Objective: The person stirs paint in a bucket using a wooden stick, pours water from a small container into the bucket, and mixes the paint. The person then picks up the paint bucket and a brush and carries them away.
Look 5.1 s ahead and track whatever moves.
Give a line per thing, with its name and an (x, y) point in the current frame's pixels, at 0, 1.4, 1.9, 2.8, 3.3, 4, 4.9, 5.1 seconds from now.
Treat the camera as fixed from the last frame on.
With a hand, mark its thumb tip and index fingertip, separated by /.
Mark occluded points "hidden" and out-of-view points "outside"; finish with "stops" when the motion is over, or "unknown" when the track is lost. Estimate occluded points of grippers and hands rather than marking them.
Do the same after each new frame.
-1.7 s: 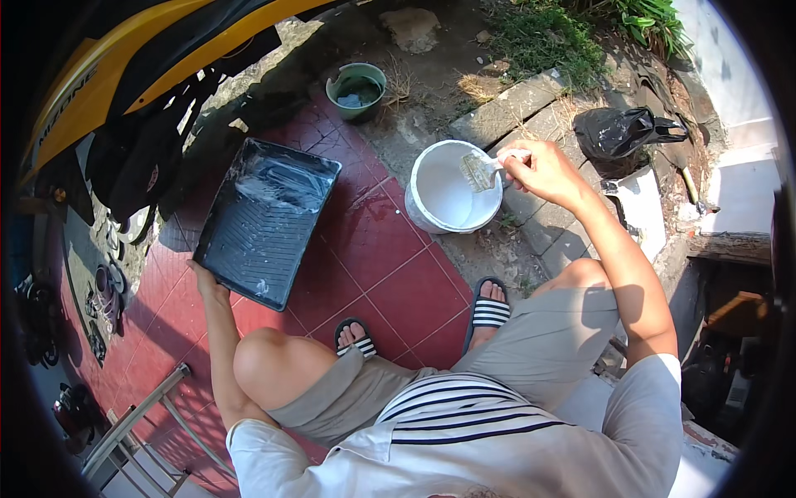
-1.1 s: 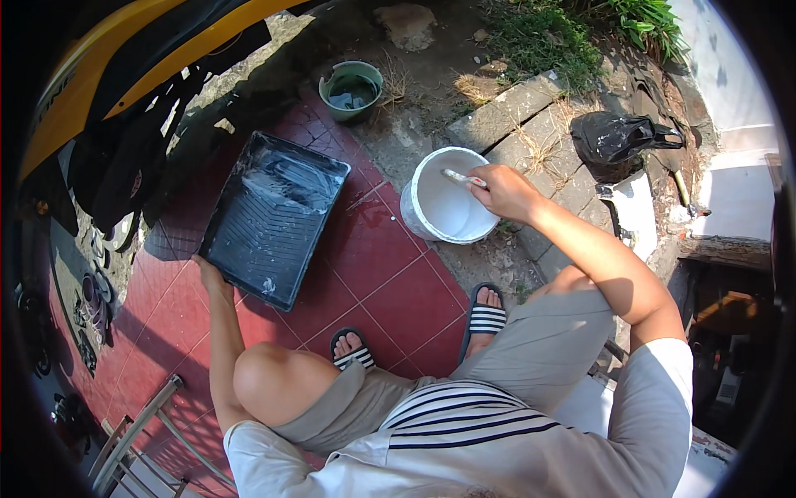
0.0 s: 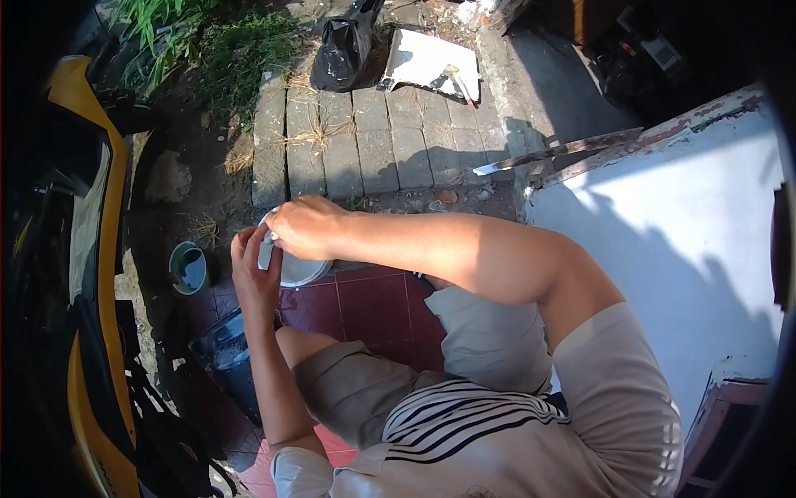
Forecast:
wooden-handled paintbrush: (267, 239) (238, 244) (216, 295) (207, 281) (206, 281) (205, 277) (209, 276) (213, 276)
long flat wooden stick: (560, 151) (516, 141) (298, 228) (275, 208) (279, 202) (294, 215) (295, 209) (315, 208)
left hand: (276, 248)/(261, 224) (231, 237)/(225, 233) (202, 295)/(198, 297) (191, 279)/(188, 280) (188, 280)/(186, 281) (187, 279)/(184, 278) (186, 277)/(191, 274) (187, 278)/(194, 275)
right hand: (285, 238)/(285, 230) (538, 113)/(535, 114) (321, 184)/(317, 171) (297, 231)/(304, 222) (301, 230)/(304, 220) (291, 234)/(292, 224) (307, 221)/(309, 211) (321, 221)/(324, 211)

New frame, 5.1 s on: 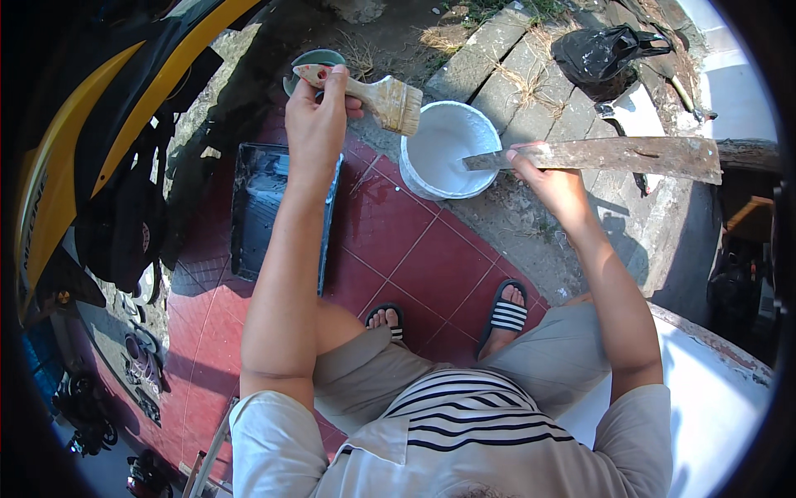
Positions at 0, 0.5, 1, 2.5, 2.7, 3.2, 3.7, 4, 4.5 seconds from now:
wooden-handled paintbrush: (368, 95) (361, 87) (353, 99) (359, 210) (355, 218) (329, 181) (344, 148) (346, 142) (319, 129)
long flat wooden stick: (593, 154) (557, 174) (571, 152) (568, 129) (531, 154) (546, 172) (544, 171) (558, 141) (553, 158)
white paint bucket: (450, 151) (450, 151) (450, 151) (429, 162) stops
left hand: (340, 69)/(346, 75) (332, 62)/(339, 69) (319, 67)/(330, 76) (386, 169)/(370, 173) (383, 172)/(366, 177) (351, 111)/(335, 144) (333, 76)/(343, 111) (317, 75)/(339, 105) (279, 72)/(309, 94)
right hand: (513, 159)/(516, 153) (486, 149)/(490, 140) (492, 144)/(496, 139) (478, 146)/(484, 146) (449, 178)/(452, 173) (467, 161)/(468, 151) (469, 156)/(469, 146) (478, 155)/(483, 146) (475, 152)/(476, 149)

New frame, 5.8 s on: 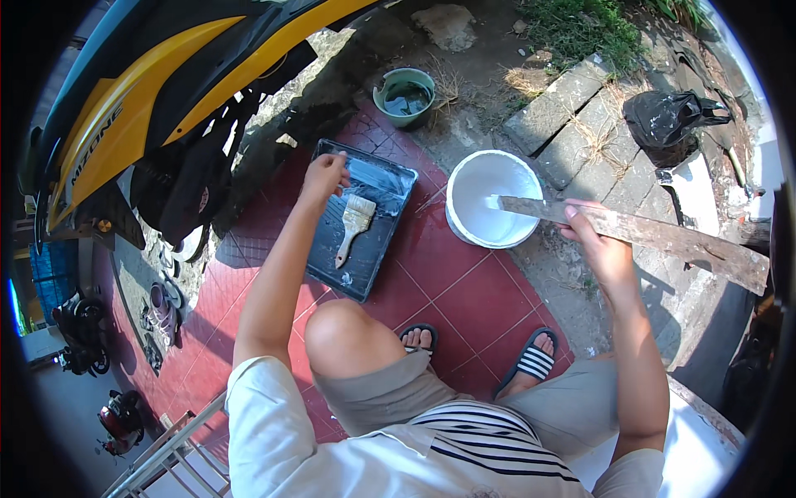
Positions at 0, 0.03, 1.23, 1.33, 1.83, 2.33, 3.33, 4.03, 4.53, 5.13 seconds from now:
long flat wooden stick: (632, 229) (632, 231) (616, 211) (619, 208) (617, 196) (613, 194) (621, 194) (621, 201) (601, 215) (587, 196)
small green container: (404, 97) (404, 97) (403, 88) (412, 86) (463, 103) (475, 109) (496, 133) (470, 111) (420, 102) (430, 107)
left hand: (345, 152)/(346, 164) (351, 143)/(351, 154) (378, 95)/(390, 107) (381, 91)/(393, 104) (420, 97)/(428, 114) (426, 102)/(432, 123) (448, 118)/(440, 101) (432, 108)/(434, 121) (401, 112)/(411, 123) (414, 118)/(421, 131)
right hand: (570, 209)/(566, 202) (571, 211)/(566, 204) (548, 203)/(549, 201) (547, 203)/(548, 202) (544, 202)/(543, 205) (544, 200)/(543, 208) (548, 201)/(547, 210) (552, 199)/(550, 204) (538, 208)/(539, 205) (532, 212)/(535, 203)

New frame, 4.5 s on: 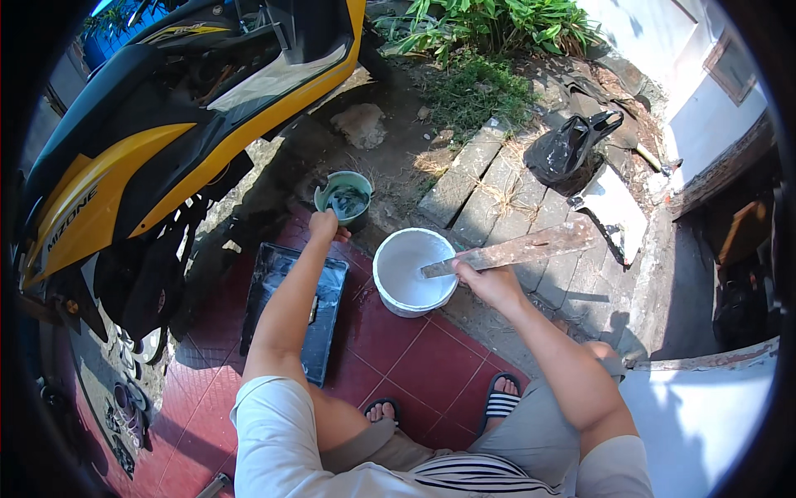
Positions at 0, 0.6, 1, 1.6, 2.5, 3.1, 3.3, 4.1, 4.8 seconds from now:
long flat wooden stick: (512, 251) (493, 240) (488, 263) (483, 257) (506, 256) (520, 267) (539, 259) (541, 281) (541, 289)
white paint bucket: (415, 271) (415, 271) (415, 271) (415, 271) (415, 271) (428, 277) (432, 281) stops
left hand: (330, 210)/(339, 219) (342, 215)/(350, 226) (341, 216)/(351, 228) (341, 209)/(342, 224) (385, 247)/(384, 247) (401, 255)/(397, 253) (408, 256)/(404, 254) (415, 260)/(409, 257) (406, 258)/(403, 256)
right hand: (455, 263)/(457, 262) (448, 267)/(451, 261) (434, 272)/(437, 266) (433, 277)/(437, 271) (447, 261)/(453, 255) (452, 267)/(452, 256) (469, 270)/(472, 261) (473, 281)/(473, 272) (469, 294)/(467, 281)

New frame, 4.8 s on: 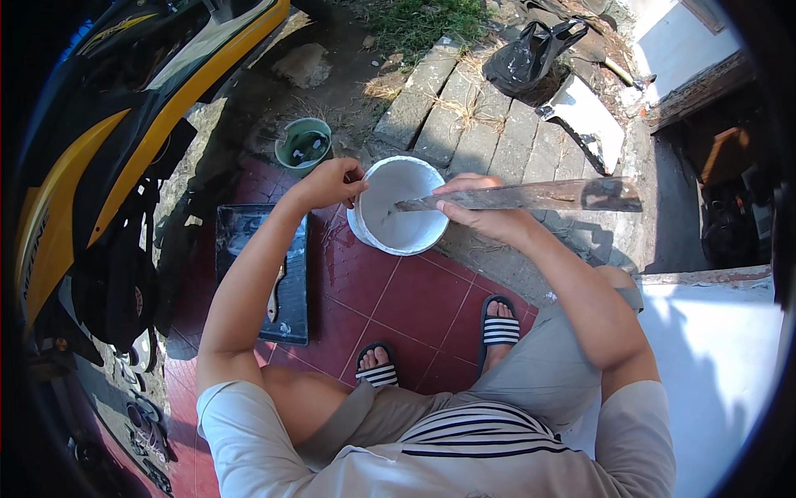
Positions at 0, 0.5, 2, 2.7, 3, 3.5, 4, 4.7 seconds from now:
long flat wooden stick: (520, 197) (522, 181) (498, 202) (501, 196) (492, 166) (499, 191) (512, 194) (520, 207)
right hand: (440, 211)/(435, 198) (442, 204)/(439, 194) (430, 202)/(426, 188) (436, 193)/(435, 183) (433, 212)/(430, 196) (424, 208)/(420, 196) (434, 193)/(432, 183) (447, 204)/(442, 192)

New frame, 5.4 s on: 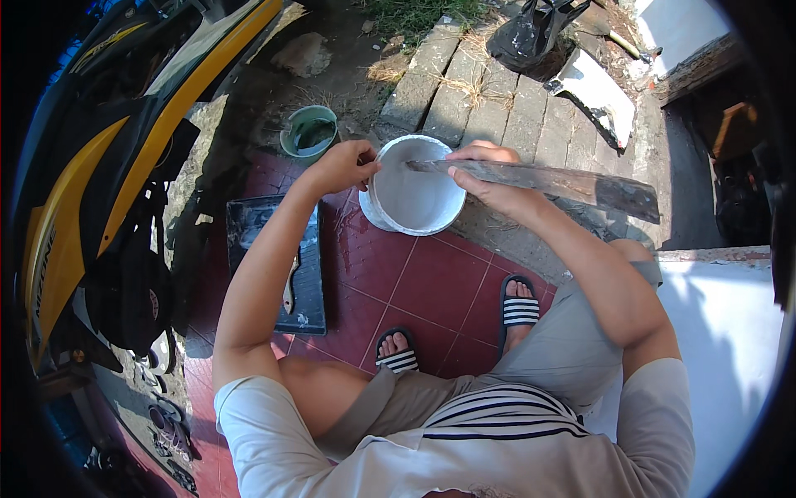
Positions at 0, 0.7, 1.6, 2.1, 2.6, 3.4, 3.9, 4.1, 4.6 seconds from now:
long flat wooden stick: (535, 179) (524, 186) (516, 153) (496, 134) (488, 151) (507, 126) (533, 130) (519, 143) (518, 154)
white paint bucket: (414, 186) (415, 187) (392, 184) (392, 185) (393, 184) (395, 184) (400, 185) (406, 183) (414, 191)
left hand: (379, 166)/(373, 166) (378, 167)/(374, 166) (351, 168)/(350, 170) (344, 163)/(347, 170) (351, 162)/(353, 166) (355, 167)/(358, 160) (365, 168)/(365, 162) (376, 168)/(375, 160) (396, 163)/(393, 153)
right hand: (450, 176)/(448, 166) (448, 176)/(445, 167) (439, 176)/(442, 169) (421, 166)/(426, 160) (410, 189)/(412, 181) (425, 161)/(429, 155) (457, 169)/(460, 162) (444, 179)/(446, 178) (462, 174)/(464, 168)

